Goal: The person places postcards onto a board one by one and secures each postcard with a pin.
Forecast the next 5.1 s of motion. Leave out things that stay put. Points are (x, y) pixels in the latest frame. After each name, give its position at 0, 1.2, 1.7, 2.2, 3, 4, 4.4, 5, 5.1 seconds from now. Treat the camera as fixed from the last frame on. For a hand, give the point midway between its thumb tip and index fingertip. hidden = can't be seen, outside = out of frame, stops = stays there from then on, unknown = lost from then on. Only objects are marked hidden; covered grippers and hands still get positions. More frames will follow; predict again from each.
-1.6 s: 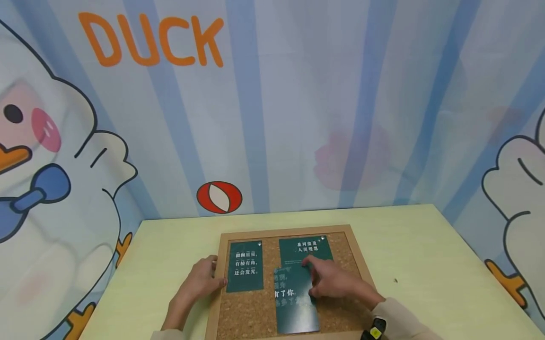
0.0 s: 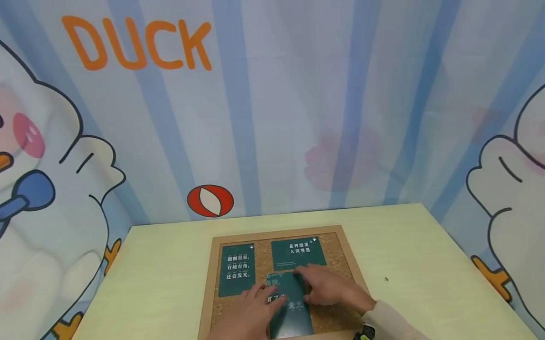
small metal pin: (387, 279) hidden hidden hidden (381, 284) (301, 270) stops
left hand: (286, 308) (287, 318) stops
right hand: (294, 277) (367, 264) (378, 277) (375, 276) (370, 275) (299, 264) stops

